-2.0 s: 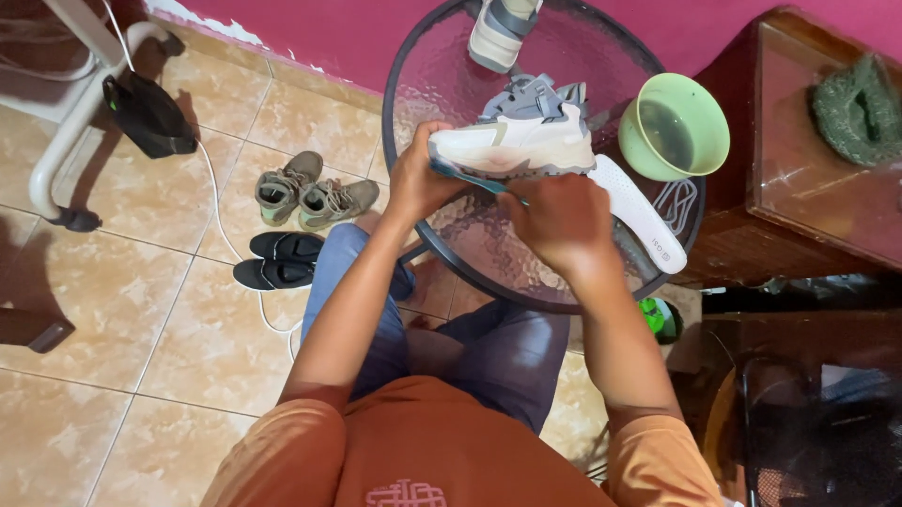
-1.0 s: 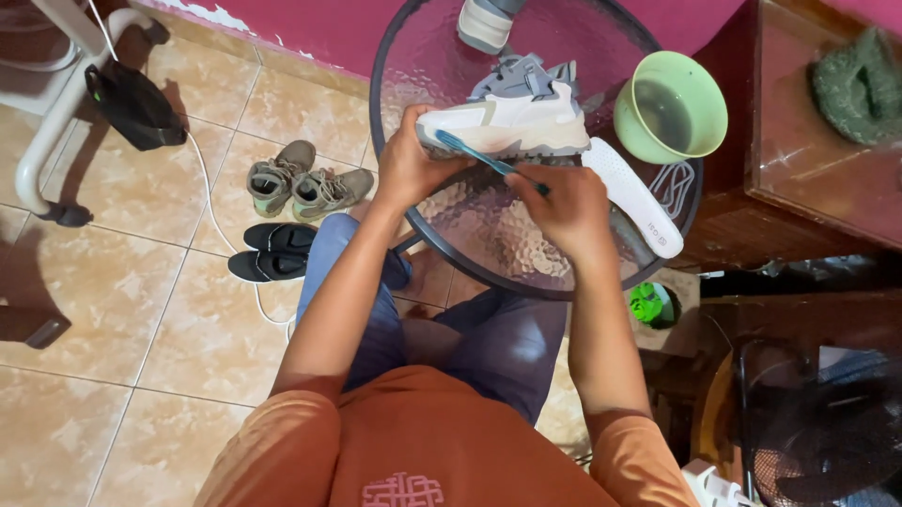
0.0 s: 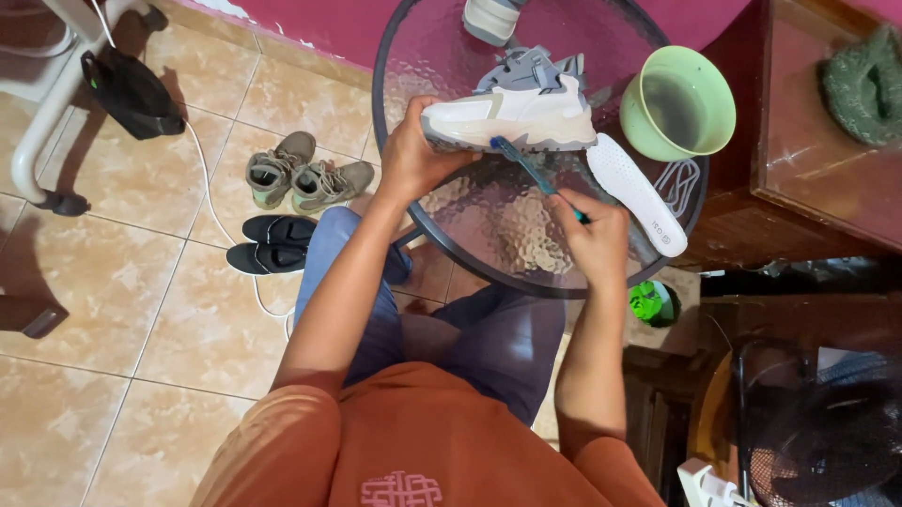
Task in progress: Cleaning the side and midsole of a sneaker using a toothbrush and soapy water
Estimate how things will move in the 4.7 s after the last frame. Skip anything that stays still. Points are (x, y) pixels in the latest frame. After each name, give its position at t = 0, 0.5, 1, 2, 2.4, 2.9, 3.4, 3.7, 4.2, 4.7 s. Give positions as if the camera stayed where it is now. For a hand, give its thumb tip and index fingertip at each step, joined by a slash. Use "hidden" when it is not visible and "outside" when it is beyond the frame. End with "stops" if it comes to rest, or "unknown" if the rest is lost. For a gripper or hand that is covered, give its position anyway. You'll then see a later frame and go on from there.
blue toothbrush: (538, 177) (549, 180) (546, 185) (500, 158) (470, 148) (508, 162) (540, 174) (540, 172) (558, 171) (551, 176)
right hand: (555, 201)/(556, 192) (561, 206)/(559, 201) (559, 205)/(563, 197) (524, 159)/(537, 167) (492, 156)/(507, 164) (524, 170)/(531, 177) (553, 185)/(559, 186) (555, 178)/(560, 180) (574, 181)/(572, 189) (562, 188)/(562, 195)

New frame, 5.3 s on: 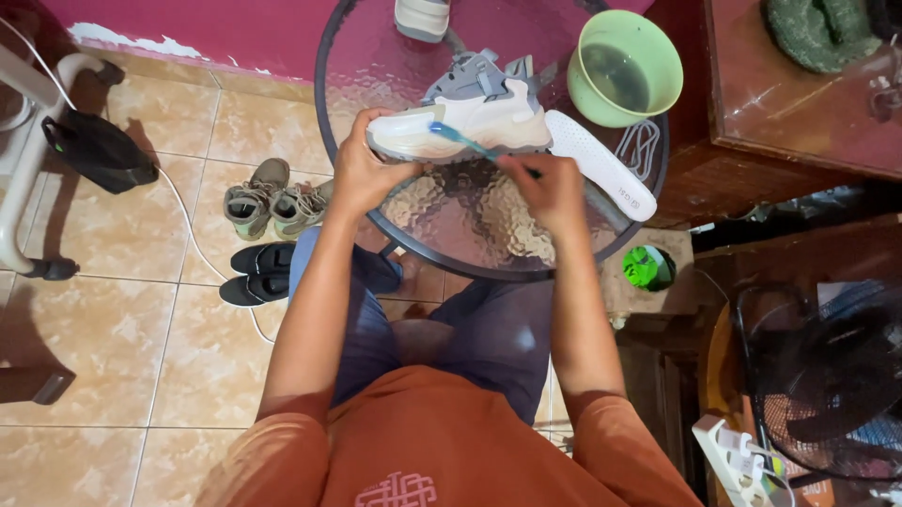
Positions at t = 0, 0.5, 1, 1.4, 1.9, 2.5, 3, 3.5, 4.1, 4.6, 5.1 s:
blue toothbrush: (485, 151) (441, 153) (479, 145) (474, 157) (429, 150) (444, 145) (439, 165) (469, 162) (477, 155) (485, 146) (471, 153)
right hand: (501, 160)/(502, 165) (460, 154)/(469, 164) (494, 152)/(498, 151) (487, 162)/(500, 161) (449, 155)/(470, 159) (461, 154)/(476, 163) (453, 175)/(467, 179) (479, 181)/(480, 188) (491, 178)/(495, 187) (496, 163)/(502, 178) (482, 172)/(491, 183)

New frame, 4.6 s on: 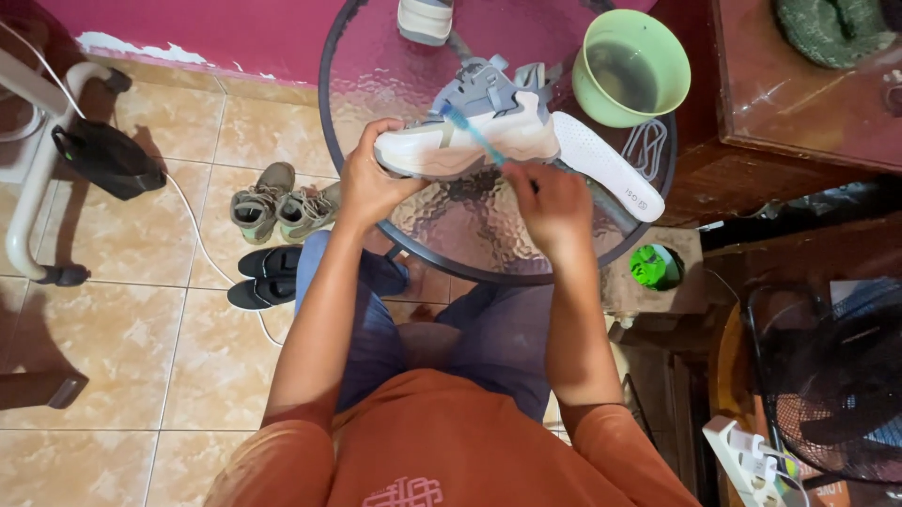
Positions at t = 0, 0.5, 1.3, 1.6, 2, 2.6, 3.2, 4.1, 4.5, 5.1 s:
blue toothbrush: (492, 151) (478, 157) (479, 180) (455, 161) (485, 152) (496, 137) (497, 163) (499, 159) (545, 167) (522, 182)
right hand: (503, 167)/(509, 182) (490, 176)/(498, 187) (492, 195)/(500, 196) (476, 162)/(482, 164) (506, 158)/(511, 156) (517, 143)/(526, 146) (512, 183)/(517, 187) (516, 166)/(520, 165) (560, 187)/(553, 192) (527, 210)/(525, 215)

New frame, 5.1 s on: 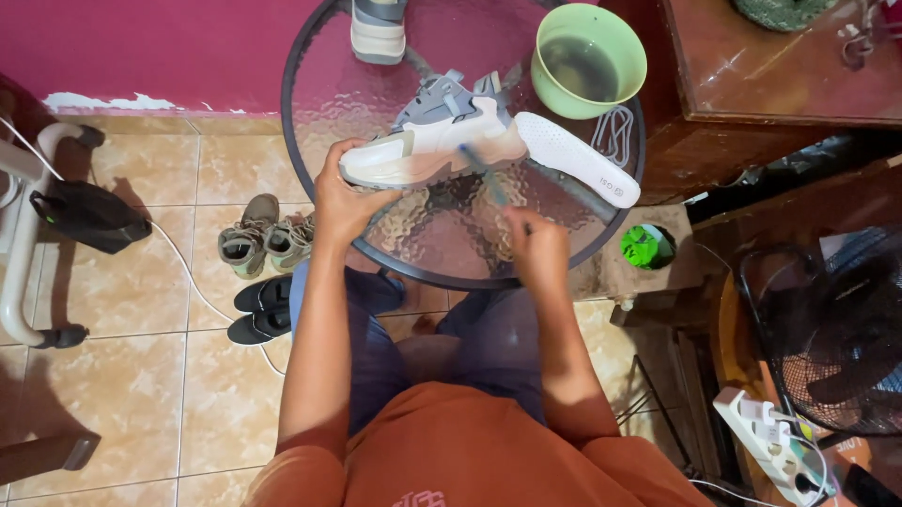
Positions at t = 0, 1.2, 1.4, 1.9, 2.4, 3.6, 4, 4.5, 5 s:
blue toothbrush: (495, 187) (527, 177) (533, 178) (530, 172) (506, 194) (508, 184) (500, 193) stops
right hand: (504, 214)/(503, 219) (541, 196)/(533, 197) (544, 198)/(543, 207) (544, 195)/(541, 199) (517, 213)/(514, 215) (522, 200)/(525, 205) (512, 208)/(515, 215) (514, 214)/(510, 228) (513, 212)/(508, 226)

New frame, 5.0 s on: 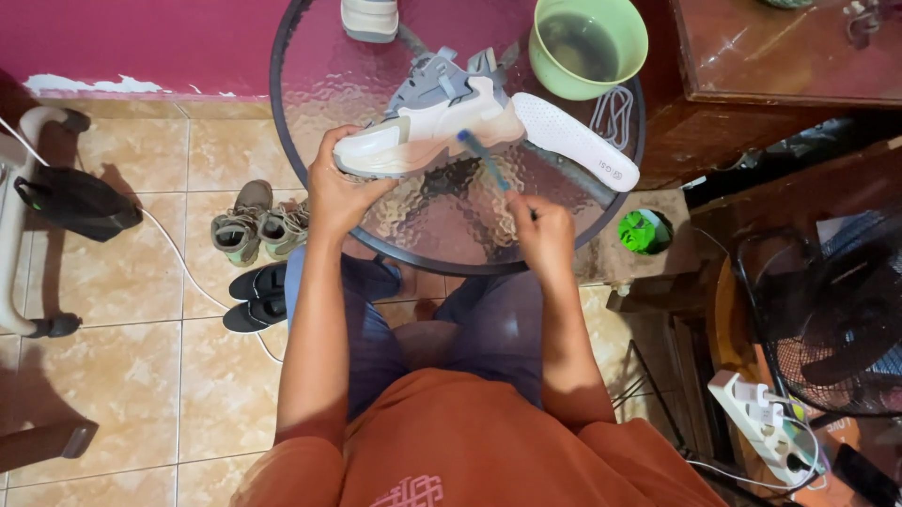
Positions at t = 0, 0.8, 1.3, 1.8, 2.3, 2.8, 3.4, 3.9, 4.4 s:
blue toothbrush: (498, 173) (486, 185) (456, 203) (487, 177) (473, 189) (473, 189) (472, 191) (480, 183) (491, 174)
right hand: (512, 197)/(507, 211) (499, 203)/(496, 213) (469, 223)/(468, 229) (502, 196)/(505, 217) (487, 215)/(485, 221) (487, 213)/(481, 220) (486, 212)/(482, 222) (499, 204)/(492, 213) (503, 198)/(499, 207)

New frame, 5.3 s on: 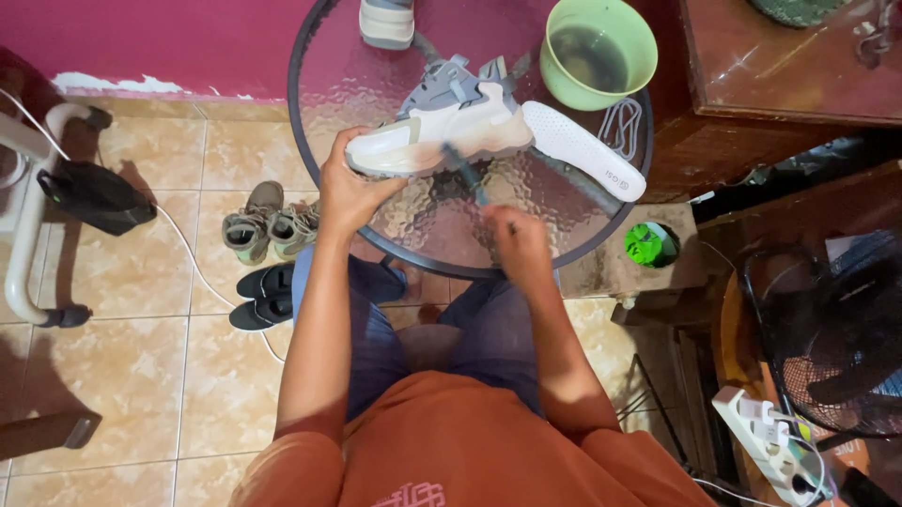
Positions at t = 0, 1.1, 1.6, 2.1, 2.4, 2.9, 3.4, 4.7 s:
blue toothbrush: (476, 189) (492, 180) (462, 196) (630, 73) (644, 56) (642, 106) (656, 111) (503, 173)
right hand: (495, 210)/(487, 221) (508, 198)/(506, 200) (476, 212)/(475, 218) (649, 72)/(649, 73) (660, 73)/(666, 73) (660, 114)/(661, 116) (677, 120)/(677, 123) (518, 203)/(513, 191)

